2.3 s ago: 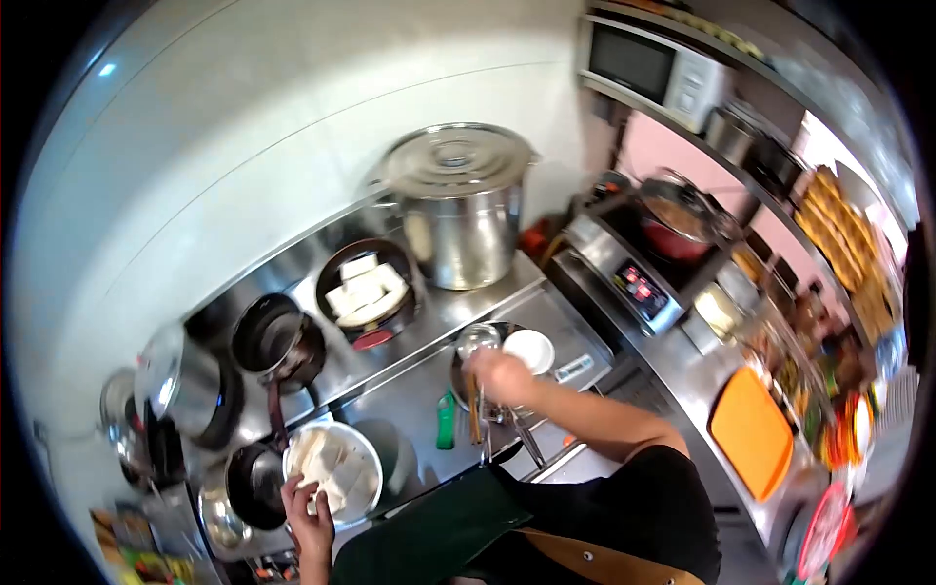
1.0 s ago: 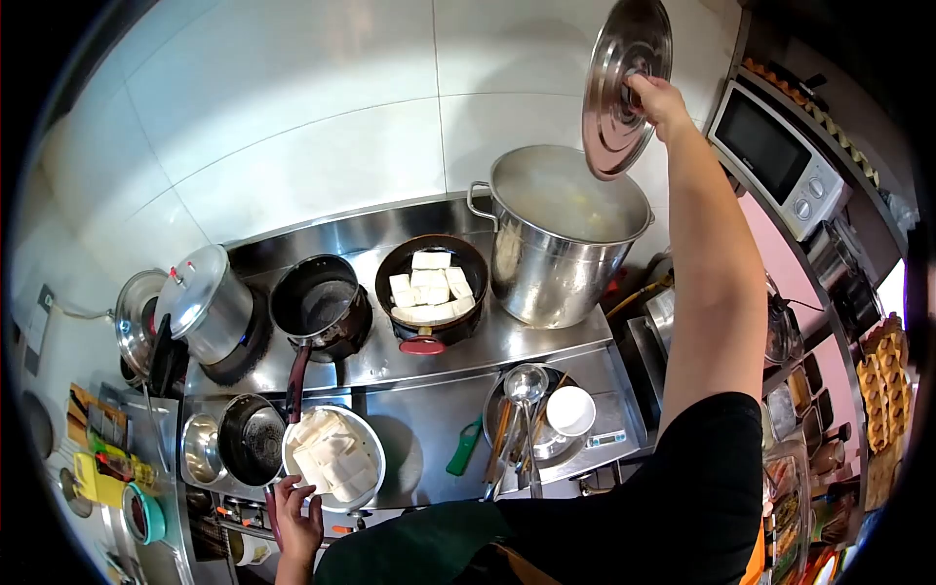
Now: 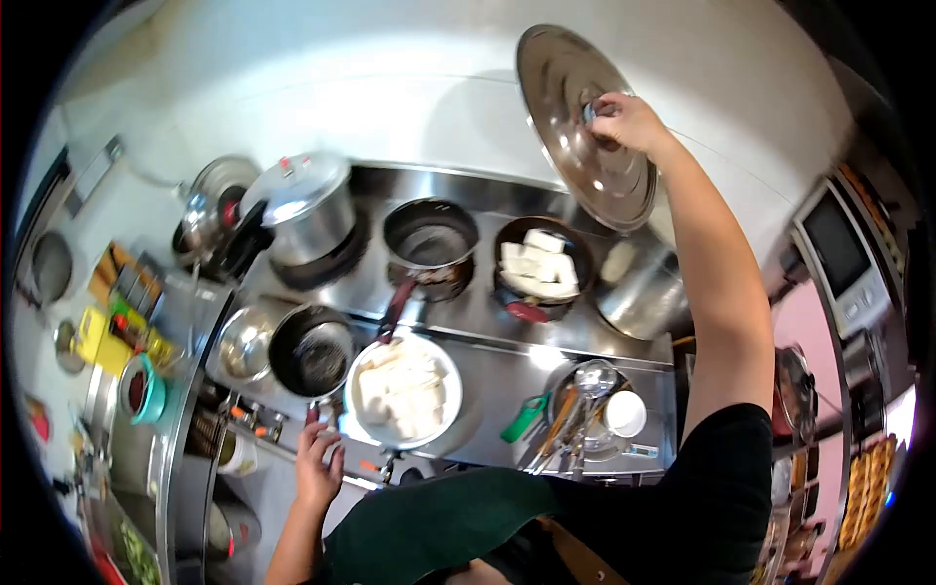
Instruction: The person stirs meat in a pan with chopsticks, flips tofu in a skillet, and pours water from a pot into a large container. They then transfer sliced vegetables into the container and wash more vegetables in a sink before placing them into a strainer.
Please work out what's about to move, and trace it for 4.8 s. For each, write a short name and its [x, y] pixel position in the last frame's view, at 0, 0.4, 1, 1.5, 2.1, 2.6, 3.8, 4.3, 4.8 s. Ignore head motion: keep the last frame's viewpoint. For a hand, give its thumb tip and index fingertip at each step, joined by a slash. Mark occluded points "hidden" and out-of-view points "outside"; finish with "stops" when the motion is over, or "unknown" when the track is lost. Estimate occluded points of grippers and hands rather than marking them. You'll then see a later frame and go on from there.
large steel stockpot lid: [585, 127] [362, 284] [285, 341] [306, 339] [303, 330] stops
long-handled steel ladle: [195, 290] [195, 290] [195, 290] [195, 290] [195, 290] [195, 290] [205, 234] [180, 245] [121, 228]
left hand: [340, 451]/[336, 441] [296, 465]/[291, 457] [282, 474]/[277, 466] [256, 435]/[256, 431] [276, 353]/[274, 358] [177, 483]/[183, 487] [145, 497]/[148, 499] [140, 478]/[140, 481] [116, 453]/[117, 456]
right hand: [592, 126]/[597, 111] [355, 286]/[361, 268] [276, 355]/[279, 328] [297, 359]/[294, 338] [287, 524]/[253, 507] [196, 463]/[182, 445] [205, 266]/[207, 263] [186, 243]/[185, 246] [128, 227]/[128, 230]

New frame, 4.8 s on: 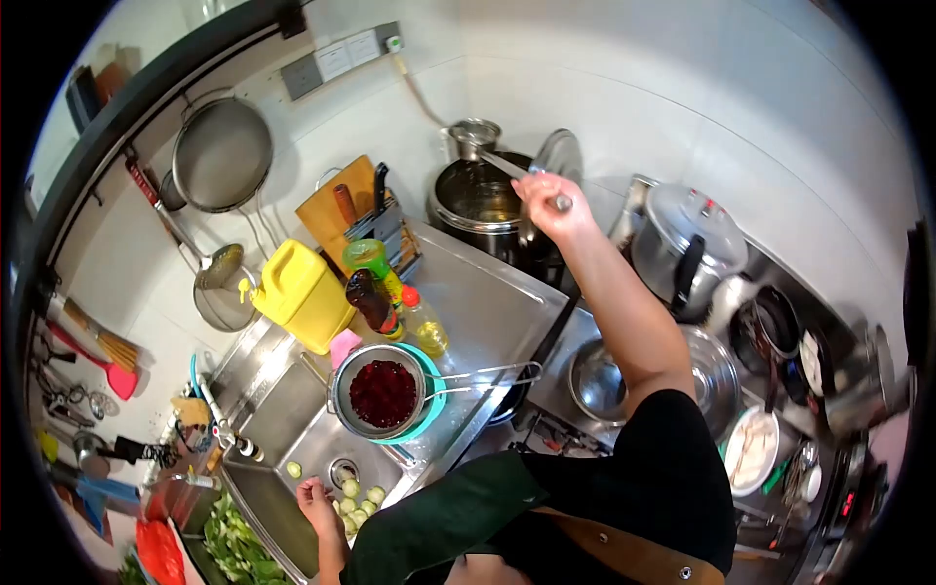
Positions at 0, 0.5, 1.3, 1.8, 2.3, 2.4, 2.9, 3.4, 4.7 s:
long-handled steel ladle: [505, 164] [800, 192] hidden hidden hidden [894, 342] [470, 201] [484, 203] [873, 312]
left hand: [315, 480]/[314, 482] [356, 481]/[354, 475] [563, 453]/[559, 453] [586, 467]/[580, 467] [450, 501]/[442, 490] [407, 506]/[400, 496] [324, 502]/[319, 499] [319, 499]/[308, 494] [417, 513]/[414, 510]
right hand: [539, 174]/[546, 181] [835, 205]/[837, 213] unknown

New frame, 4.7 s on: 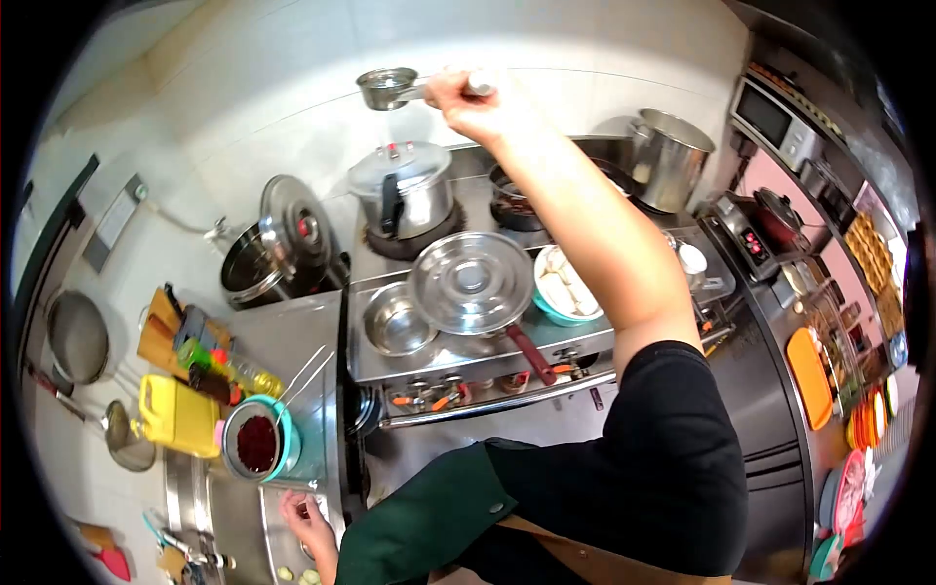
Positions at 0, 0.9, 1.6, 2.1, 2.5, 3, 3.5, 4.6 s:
long-handled steel ladle: [417, 89] [728, 133] [700, 115] [256, 239] [242, 274] [250, 276] [226, 259] [691, 124]
left hand: [309, 501]/[304, 499] [461, 376]/[459, 374] [409, 446]/[406, 446] [313, 546]/[308, 544] [288, 555]/[283, 555] [277, 536]/[274, 537] [278, 532]/[272, 531] [422, 430]/[418, 425]
right hand: [454, 67]/[455, 72] [725, 153]/[728, 154] [683, 149]/[683, 154] [340, 303]/[327, 291] [256, 294]/[254, 295] [257, 271]/[257, 270] [246, 252]/[252, 252] [727, 126]/[710, 127]

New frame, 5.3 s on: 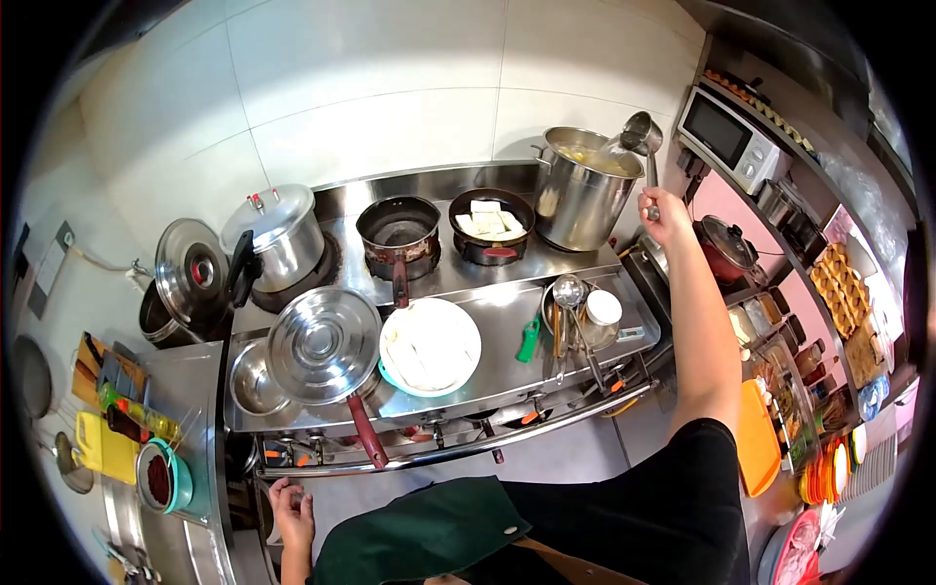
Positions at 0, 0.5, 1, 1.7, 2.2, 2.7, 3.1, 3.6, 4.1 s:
long-handled steel ladle: [649, 165] [638, 146] [178, 344] [176, 337] hidden hidden hidden hidden [198, 353]
teal plastic bowl: hidden hidden hidden hidden hidden hidden hidden outside [552, 531]
chopped green and white vegetable chunks: hidden hidden hidden hidden hidden hidden hidden outside [554, 532]
left hand: [305, 498]/[300, 492] [283, 543]/[282, 539] outside outside unknown
right hand: [647, 188]/[650, 192] [643, 212]/[647, 197] [296, 416]/[281, 396] [215, 343]/[216, 340] unknown

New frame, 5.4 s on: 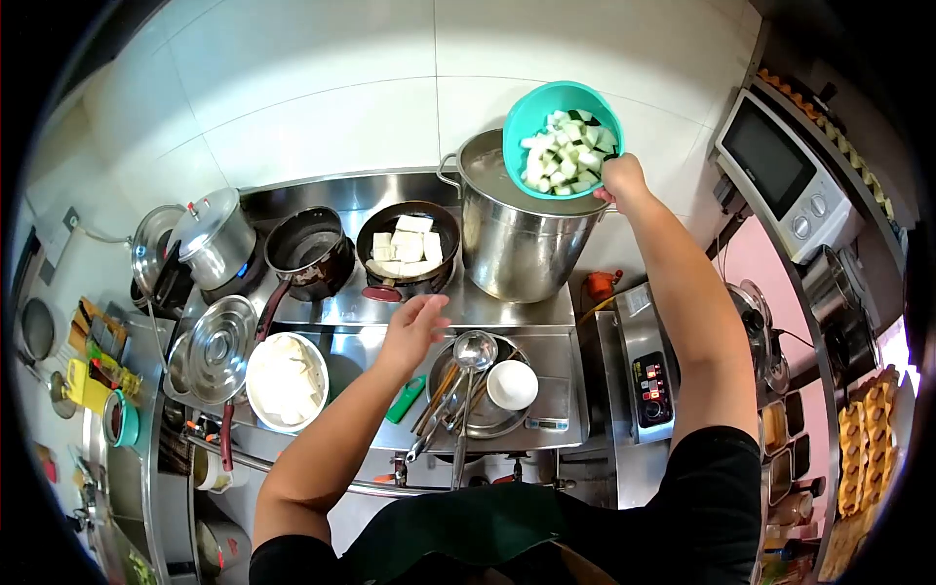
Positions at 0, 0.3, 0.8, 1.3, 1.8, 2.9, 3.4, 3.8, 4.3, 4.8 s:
teal plastic bowl: [563, 140] [544, 152] [564, 121] [592, 104] [197, 489] [115, 519] [118, 498] [135, 514] [107, 525] hidden
chopped green and white vegetable chunks: [567, 151] [547, 162] [534, 186] hidden hidden hidden hidden hidden hidden hidden
left hand: [438, 300]/[445, 302] [393, 350]/[399, 352] [378, 422]/[377, 420] [372, 515]/[363, 504] outside/[277, 580] [124, 525]/[129, 524] [128, 503]/[130, 499] [145, 524]/[144, 537] [121, 545]/[106, 535] unknown
right hand: [609, 168]/[600, 169] [597, 170]/[591, 163] [615, 155]/[625, 113] [639, 141]/[643, 119] [255, 507]/[256, 495] [86, 481]/[85, 473] [87, 480]/[78, 477] [85, 478]/[79, 472] [91, 486]/[87, 480] [111, 503]/[108, 497]

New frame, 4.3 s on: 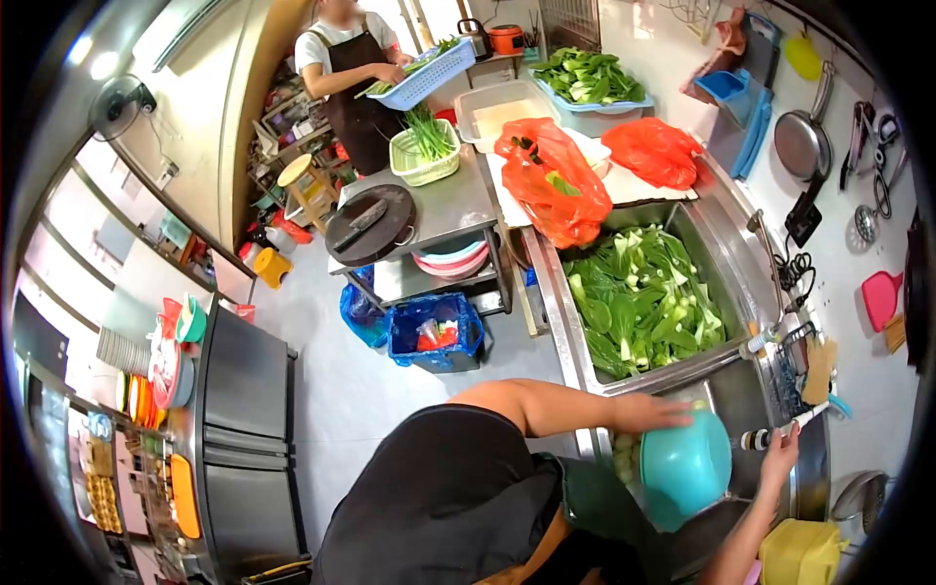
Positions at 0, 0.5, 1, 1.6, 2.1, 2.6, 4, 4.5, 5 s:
teal plastic bowl: [684, 465] [454, 210] [443, 198] [443, 198] [443, 198] hidden hidden hidden hidden
left hand: [661, 422]/[692, 423] [459, 246]/[447, 237] [477, 242]/[492, 247] outside outside outside unknown
right hand: [777, 434]/[792, 422] [696, 493]/[713, 486] [595, 539]/[618, 534] outside outside outside unknown

